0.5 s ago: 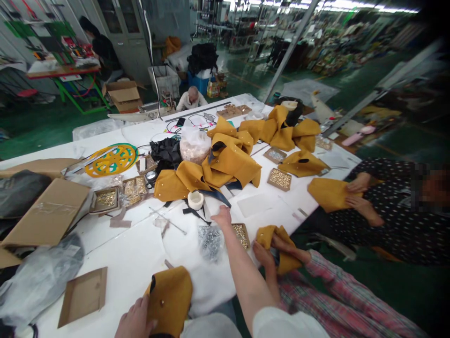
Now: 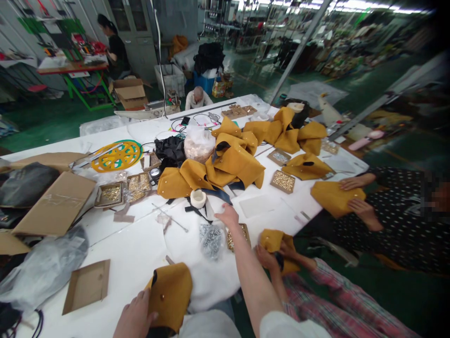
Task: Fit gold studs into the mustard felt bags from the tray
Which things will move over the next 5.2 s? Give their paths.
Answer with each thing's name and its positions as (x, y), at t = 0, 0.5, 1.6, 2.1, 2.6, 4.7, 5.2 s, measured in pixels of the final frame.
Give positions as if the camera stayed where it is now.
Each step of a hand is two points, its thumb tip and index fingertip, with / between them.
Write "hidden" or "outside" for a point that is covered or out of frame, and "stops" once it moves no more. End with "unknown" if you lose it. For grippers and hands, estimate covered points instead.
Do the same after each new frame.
mustard felt bag: (169, 295) (169, 295) (170, 295) (169, 295) (169, 296) (163, 312) (167, 307)
translucent white plastic insert sheet: (217, 206) (217, 206) (219, 208) (218, 209) (218, 209) (199, 266) (175, 272)
right hand: (216, 215)/(223, 207) (221, 215)/(225, 204) (226, 209)/(228, 205) (227, 207)/(229, 208) (229, 208)/(229, 209) (214, 259)/(216, 253) (192, 264)/(194, 256)

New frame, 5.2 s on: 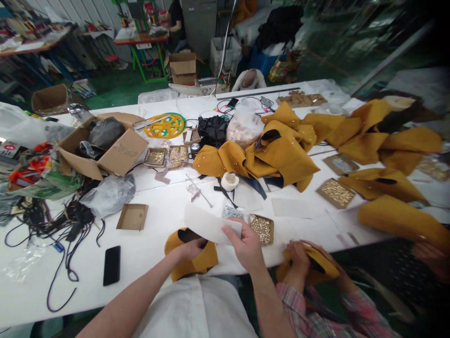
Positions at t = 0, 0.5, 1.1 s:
translucent white plastic insert sheet: (212, 226) (198, 237) hidden
right hand: (226, 227)/(227, 223) (217, 237)/(207, 238) (199, 247)/(194, 243)

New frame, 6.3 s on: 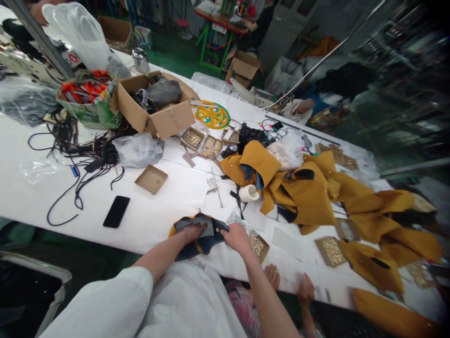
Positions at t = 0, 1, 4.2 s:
translucent white plastic insert sheet: (200, 226) (204, 226) (187, 222)
right hand: (223, 230)/(225, 234) (229, 224)/(227, 225) (198, 229)/(200, 221)

